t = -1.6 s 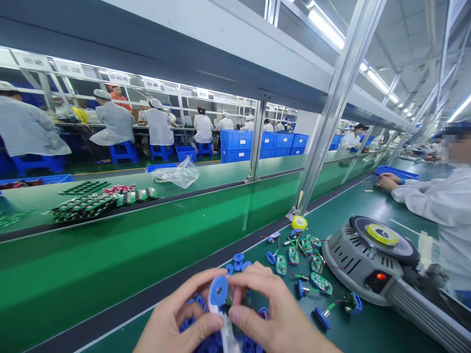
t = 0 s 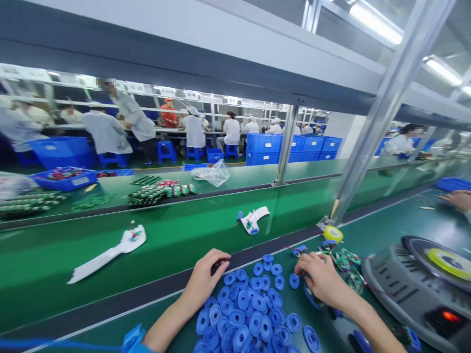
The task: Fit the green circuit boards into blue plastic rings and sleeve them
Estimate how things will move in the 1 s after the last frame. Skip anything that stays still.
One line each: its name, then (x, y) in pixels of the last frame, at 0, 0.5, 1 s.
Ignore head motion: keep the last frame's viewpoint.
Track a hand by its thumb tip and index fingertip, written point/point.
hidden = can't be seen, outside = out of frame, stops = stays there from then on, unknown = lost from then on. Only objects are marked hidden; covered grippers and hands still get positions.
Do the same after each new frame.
green circuit board with wire: (312, 284) (313, 293) (322, 289)
left hand: (228, 259)/(230, 259) (253, 274)/(261, 274) (288, 265)/(292, 266)
right hand: (311, 276)/(297, 276) (309, 266)/(303, 269) (318, 244)/(313, 246)

